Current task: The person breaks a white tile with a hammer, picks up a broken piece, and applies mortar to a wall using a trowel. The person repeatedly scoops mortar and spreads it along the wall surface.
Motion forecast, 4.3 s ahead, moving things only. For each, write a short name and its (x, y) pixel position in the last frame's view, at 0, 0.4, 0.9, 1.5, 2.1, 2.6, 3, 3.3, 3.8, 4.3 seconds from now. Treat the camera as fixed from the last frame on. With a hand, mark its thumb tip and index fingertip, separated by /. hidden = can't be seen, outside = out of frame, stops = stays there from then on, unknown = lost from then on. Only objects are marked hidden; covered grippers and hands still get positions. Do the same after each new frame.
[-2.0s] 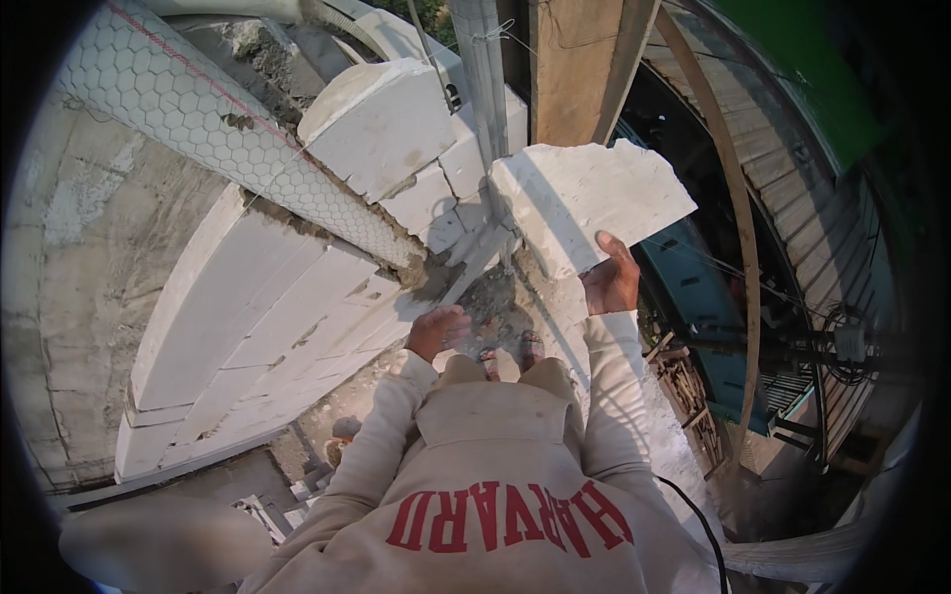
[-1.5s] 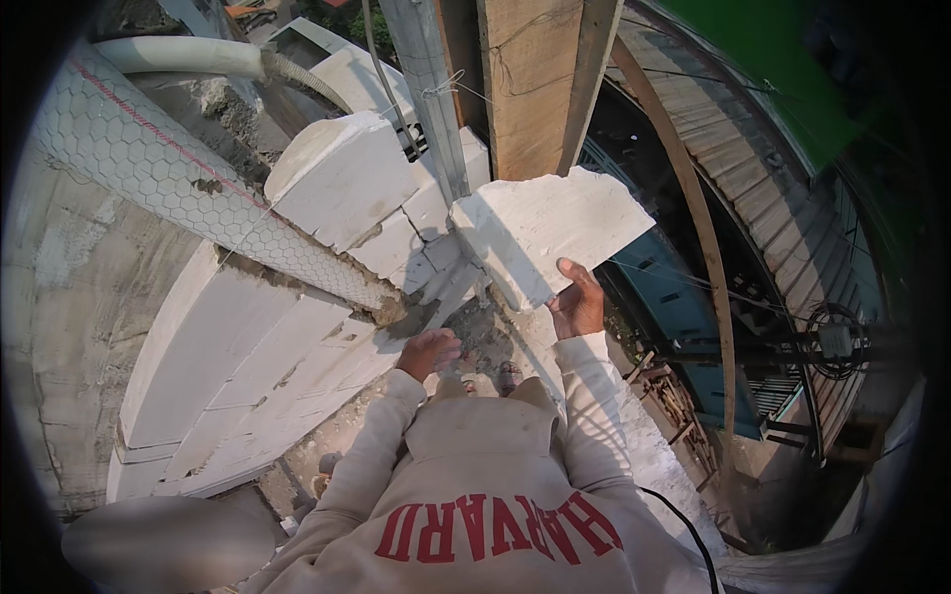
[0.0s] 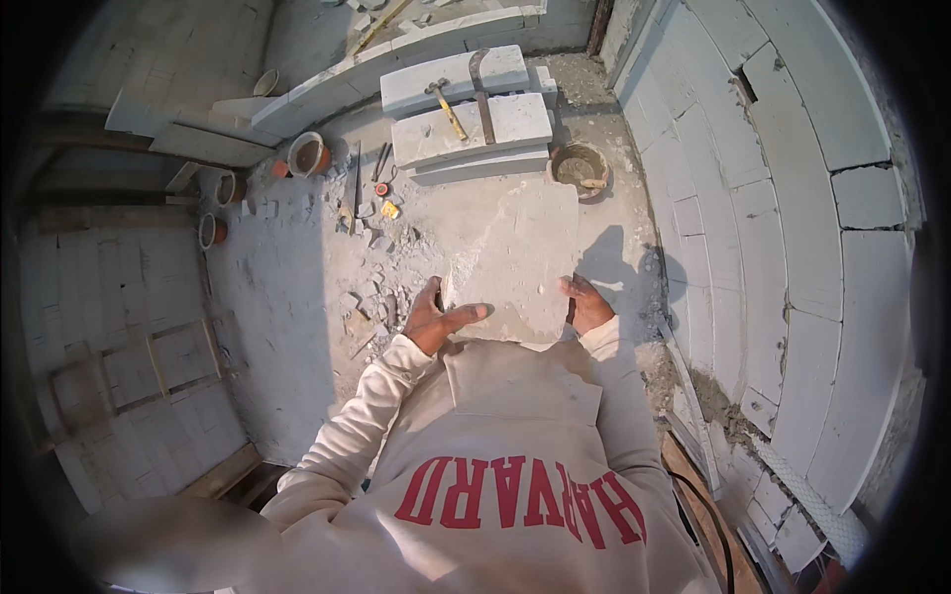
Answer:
broken white block: (513, 264) (388, 237) (408, 209) (383, 162) (385, 123) (391, 126) (392, 124) (391, 125) (390, 126) (384, 131)
curved machete: (481, 95) (481, 95) (470, 85) (432, 109) (440, 113) (381, 76) (393, 75) (388, 78) (386, 120) (377, 122)
left hand: (485, 311)/(438, 289) (382, 267)/(359, 282) (403, 225)/(382, 241) (383, 181)/(352, 185) (385, 147)/(364, 140) (393, 153)/(373, 145) (394, 154)/(374, 145) (393, 154)/(373, 146) (385, 151)/(368, 145) (370, 145)/(350, 155)
right hand: (572, 286)/(555, 276) (513, 164)/(517, 177) (483, 131)/(495, 124) (469, 141)/(480, 145) (490, 144)/(497, 146) (415, 114)/(423, 114) (425, 123)/(434, 122) (423, 124)/(432, 124) (430, 136)/(437, 132) (411, 133)/(423, 129)

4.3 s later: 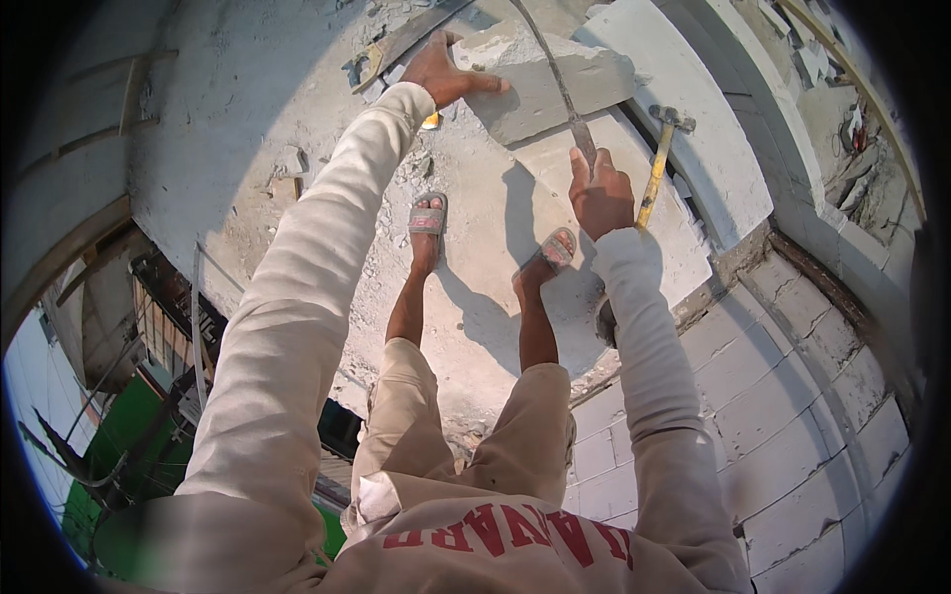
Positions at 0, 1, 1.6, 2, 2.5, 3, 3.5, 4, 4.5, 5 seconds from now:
broken white block: (550, 86) (528, 72) (538, 75) (531, 77) (525, 90) (517, 84) (525, 92) (378, 192) (296, 195) outside
curved machete: (562, 86) (542, 70) (545, 84) (566, 87) (590, 143) (614, 116) (591, 89) (388, 159) (472, 281) (579, 473)
left hand: (503, 89)/(457, 43) (461, 46)/(444, 77) (469, 47)/(443, 82) (463, 51)/(456, 84) (485, 83)/(454, 101) (509, 101)/(471, 112) (515, 119)/(479, 137) (366, 207)/(378, 213) (284, 216)/(300, 218) outside/(459, 15)
right hand: (577, 156)/(595, 166) (562, 143)/(580, 153) (573, 150)/(593, 163) (584, 179)/(594, 188) (592, 237)/(595, 253) (567, 156)/(570, 174) (536, 139)/(547, 153) (422, 246)/(435, 255) (507, 351)/(527, 363) (522, 459)/(510, 465)

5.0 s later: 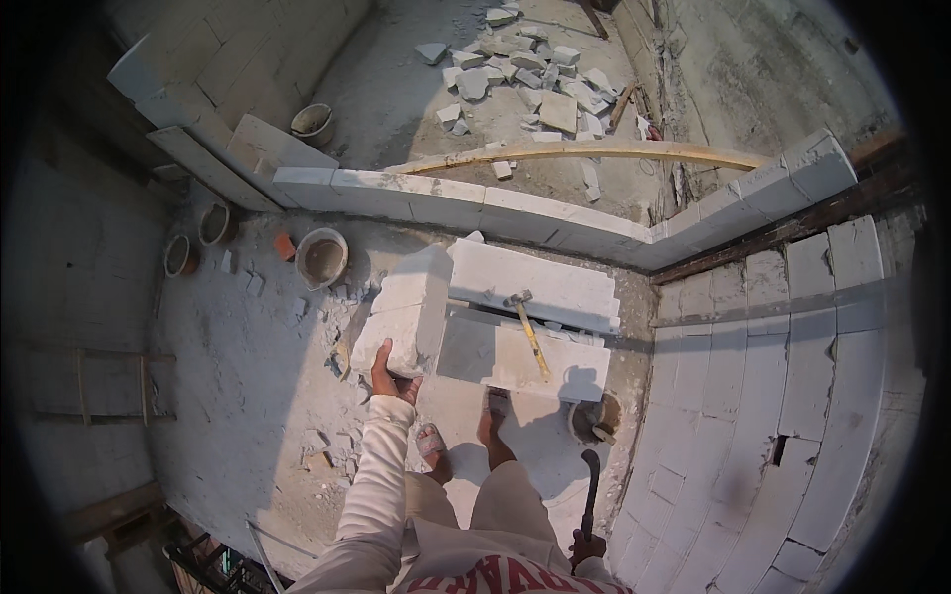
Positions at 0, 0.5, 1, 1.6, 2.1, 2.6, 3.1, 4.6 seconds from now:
curved machete: (590, 497) (575, 501) (595, 434) (584, 416) (581, 453) hidden hidden (511, 270)
left hand: (383, 342)/(397, 338) (557, 113)/(530, 105) (388, 482)/(379, 489) (386, 483)/(385, 486) (408, 412)/(401, 401) unknown
right hand: (576, 532)/(573, 543) (554, 532)/(554, 541) (585, 468)/(584, 484) (579, 449)/(580, 459) (577, 480)/(583, 486) (557, 493)/(564, 497) (549, 510)/(552, 514) (524, 292)/(520, 299)

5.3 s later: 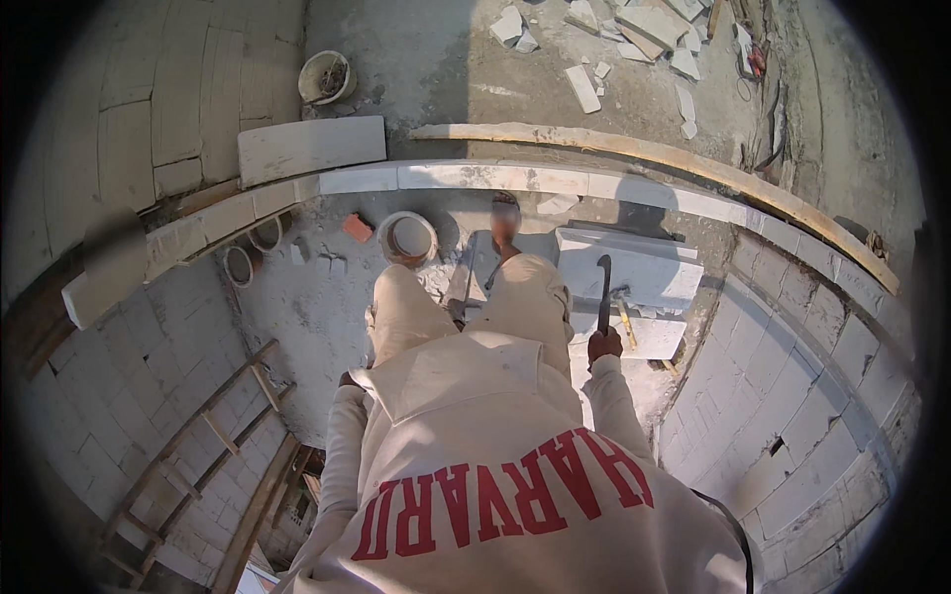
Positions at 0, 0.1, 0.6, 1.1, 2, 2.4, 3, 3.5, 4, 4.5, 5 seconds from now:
curved machete: (605, 294) (608, 298) (596, 292) hidden hidden hidden hidden hidden hidden (568, 302) (568, 302)
worn orange mortar bucket: hidden hidden hidden hidden (284, 285) (284, 285) (284, 285) (284, 285) (284, 288) (297, 387) (339, 438)
pale-rimmed mortar bucket: hidden hidden hidden hidden (241, 265) (241, 265) (241, 265) (241, 265) (246, 262) (229, 287) (218, 319)
left hand: (361, 357)/(371, 355) (347, 344)/(351, 344) (315, 329)/(317, 329) (365, 380)/(370, 394) (376, 422)/(378, 423) (324, 422)/(324, 418) (266, 404)/(270, 402) (232, 301)/(235, 300) (231, 265)/(232, 270) (204, 286)/(207, 290) (200, 312)/(208, 308)
right hand: (597, 334)/(603, 330) (596, 338)/(604, 334) (568, 337)/(587, 327) (498, 265)/(511, 250) (348, 303)/(358, 298) (384, 317)/(392, 314) (294, 330)/(295, 335) (278, 305)/(288, 300) (285, 301)/(291, 303) (292, 405)/(292, 405) (342, 452)/(342, 448)

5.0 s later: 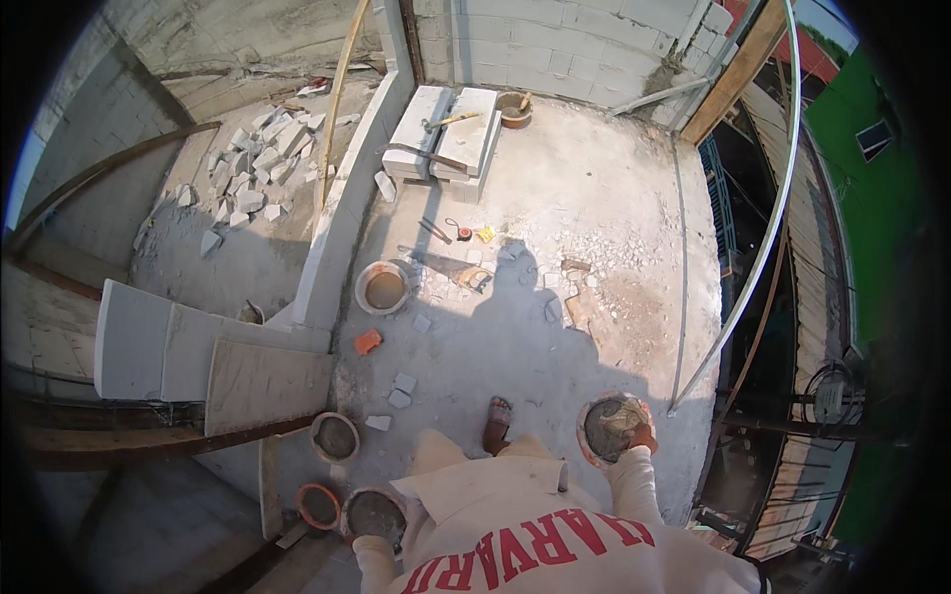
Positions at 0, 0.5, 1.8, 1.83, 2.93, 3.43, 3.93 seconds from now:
worn orange mortar bucket: (615, 429) (636, 398) (620, 125) (618, 123) (475, 81) stops
pale-rimmed mortar bucket: (374, 518) (446, 371) (475, 65) (472, 63) (430, 81) stops
left hand: (343, 523)/(350, 517) (399, 356)/(409, 354) (444, 54)/(451, 56) (442, 53)/(449, 55) (448, 112)/(450, 116) (531, 109)/(523, 121) (533, 110)/(527, 119)
right hand: (636, 424)/(632, 428) (665, 381)/(657, 388) (634, 119)/(636, 127) (631, 116)/(633, 124) (515, 76)/(518, 79) (525, 114)/(524, 115) (539, 124)/(545, 127)

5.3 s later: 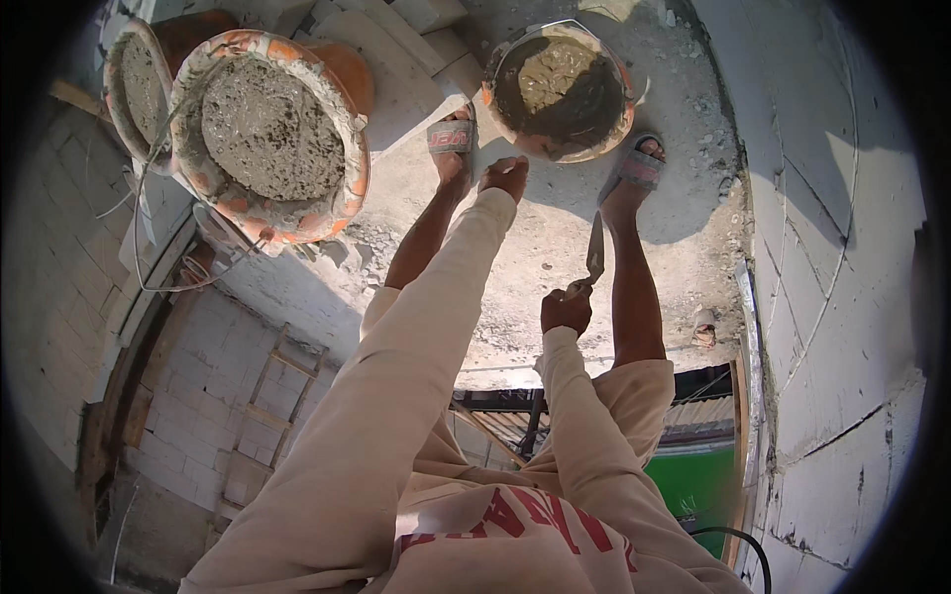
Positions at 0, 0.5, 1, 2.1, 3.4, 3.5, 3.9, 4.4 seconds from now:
worn orange mortar bucket: (270, 134) (260, 138) (313, 98) (327, 99) (302, 112) stops
wooden-handled trowel: (593, 260) (381, 200) (345, 113) (331, 160) hidden hidden hidden hidden
left hand: (517, 165)/(518, 162) (277, 236)/(301, 225) (257, 146)/(270, 141) (293, 132)/(314, 146) (307, 233)/(313, 230) (325, 250)/(336, 247) (370, 284)/(380, 280) (287, 240)/(293, 233)
right hand: (564, 292)/(576, 283) (493, 309)/(521, 220) (369, 141)/(399, 102) (346, 184)/(392, 178) unknown

